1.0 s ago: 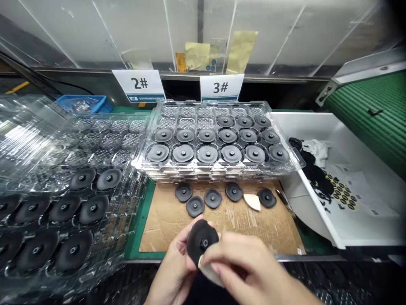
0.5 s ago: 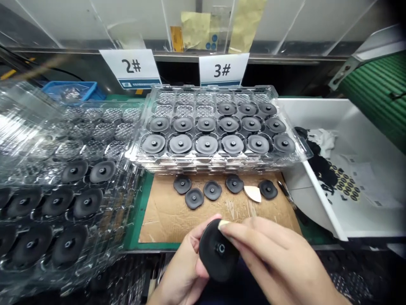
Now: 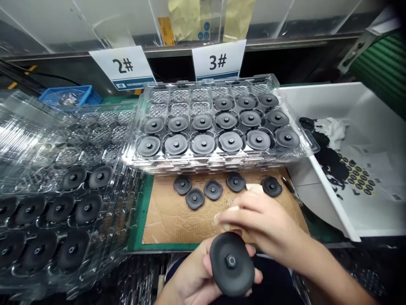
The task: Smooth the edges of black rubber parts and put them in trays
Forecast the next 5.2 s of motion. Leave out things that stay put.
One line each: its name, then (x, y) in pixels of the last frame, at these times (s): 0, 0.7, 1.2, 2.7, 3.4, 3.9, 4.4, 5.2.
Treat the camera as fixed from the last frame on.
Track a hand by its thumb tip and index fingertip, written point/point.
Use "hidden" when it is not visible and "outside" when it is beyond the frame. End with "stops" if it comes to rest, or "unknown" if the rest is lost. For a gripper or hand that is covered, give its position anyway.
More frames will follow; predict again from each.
black rubber disc with center stub: (221, 241) (226, 224) hidden (248, 278) (252, 304) (208, 247) (204, 233) (212, 258)
cream wedge-shaped sponge: (223, 218) (240, 217) (220, 235) (252, 239) (244, 227) (238, 219) (193, 255) (224, 231)
right hand: (237, 230)/(221, 232) (242, 224)/(236, 210) (243, 229)/(228, 217) (257, 235)/(245, 227) (266, 296)/(237, 295) (241, 219)/(231, 214) (213, 274)/(194, 264) (246, 238)/(227, 231)

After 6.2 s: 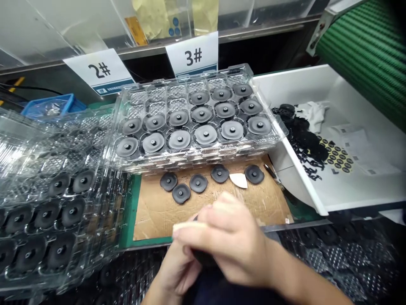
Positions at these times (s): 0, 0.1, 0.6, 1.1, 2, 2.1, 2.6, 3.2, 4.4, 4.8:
black rubber disc with center stub: (204, 252) (205, 234) (179, 225) (166, 226) (175, 249) (176, 252) (176, 236) (201, 242) (212, 273) (261, 299)
cream wedge-shaped sponge: (183, 228) (190, 225) (220, 213) (167, 243) (174, 251) (201, 206) (221, 207) stops
left hand: (206, 242)/(206, 206) (203, 243)/(206, 207) (161, 237)/(182, 204) (156, 249)/(164, 207) unknown
right hand: (209, 245)/(187, 240) (213, 227)/(193, 223) (219, 211)/(211, 207) (159, 256)/(142, 249) (170, 256)/(154, 256) (199, 217)/(182, 213) (226, 210)/(219, 210) (221, 238)/(217, 227) (232, 285)/(228, 276) outside/(272, 296)

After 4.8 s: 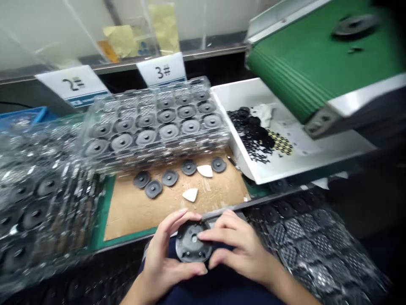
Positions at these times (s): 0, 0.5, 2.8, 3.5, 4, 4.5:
black rubber disc with center stub: (193, 241) (313, 233) hidden hidden hidden hidden
black rubber disc with center stub: hidden hidden hidden (273, 140) (260, 138) (278, 125)
left hand: (201, 270)/(186, 212) (217, 244)/(220, 230) unknown
right hand: (210, 257)/(203, 239) (315, 226)/(312, 222) (253, 143)/(246, 143) (281, 142)/(256, 143) (272, 141)/(248, 138) (288, 130)/(271, 127)

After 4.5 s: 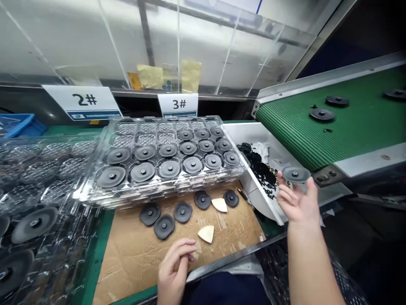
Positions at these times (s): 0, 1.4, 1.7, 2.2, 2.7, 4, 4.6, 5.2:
cream wedge-shaped sponge: (206, 234) (205, 226) (200, 223) (146, 248) (181, 300) (190, 246) (193, 276) (209, 252)
black rubber disc with center stub: (296, 174) (131, 263) (140, 265) (160, 271) outside (180, 263) (176, 279) (180, 279)
left hand: (188, 253)/(196, 253) (106, 282)/(123, 245) (124, 279)/(139, 243) (165, 268)/(165, 236) (191, 271)/(209, 275) (170, 275)/(177, 246) (178, 295)/(178, 246) (174, 284)/(182, 248)
right hand: (304, 179)/(291, 175) (204, 232)/(201, 223) (199, 224)/(197, 216) (163, 264)/(146, 260) (195, 296)/outside (194, 254)/(185, 238) (197, 286)/(181, 284) (208, 254)/(202, 245)

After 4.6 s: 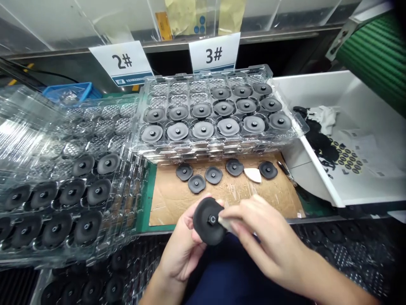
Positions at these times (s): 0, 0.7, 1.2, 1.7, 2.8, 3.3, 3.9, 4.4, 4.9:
cream wedge-shaped sponge: (226, 223) (237, 210) (227, 207) (211, 200) (216, 227) (215, 214) (225, 207) (228, 192) (222, 202)
black rubber disc with center stub: (211, 220) (215, 222) (221, 231) (218, 222) (205, 212) (202, 205) (193, 193) (190, 197) (196, 211)
left hand: (214, 232)/(212, 197) (210, 223)/(216, 200) (223, 226)/(223, 214) (213, 223)/(215, 202) (200, 214)/(199, 187) (202, 209)/(190, 183) (184, 197)/(191, 182) (183, 201)/(187, 185) (201, 216)/(187, 192)
right hand: (232, 231)/(217, 225) (237, 212)/(231, 204) (229, 216)/(210, 216) (228, 201)/(210, 203) (220, 228)/(206, 223) (223, 219)/(210, 207) (227, 213)/(223, 201) (228, 183)/(226, 185) (207, 212)/(207, 218)

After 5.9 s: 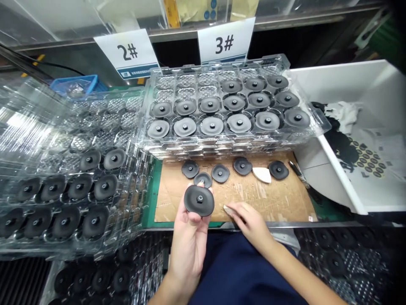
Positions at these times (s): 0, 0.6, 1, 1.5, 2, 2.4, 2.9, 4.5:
cream wedge-shaped sponge: (228, 211) (206, 212) (221, 226) (249, 240) (218, 231) (248, 228) (225, 231) (200, 193)
black rubber disc with center stub: (199, 200) (213, 210) (217, 212) (207, 207) (205, 212) (226, 223) (232, 245) (213, 214)
left hand: (196, 207)/(191, 186) (218, 228)/(207, 193) (224, 224)/(210, 191) (198, 214)/(202, 190) (209, 218)/(203, 191) (225, 235)/(216, 193) (225, 235)/(229, 209) (212, 219)/(212, 186)
right hand: (232, 212)/(226, 206) (230, 230)/(213, 221) (249, 238)/(229, 231) (244, 234)/(239, 235) (213, 223)/(199, 226) (252, 228)/(236, 223) (246, 238)/(220, 242) (224, 198)/(205, 192)

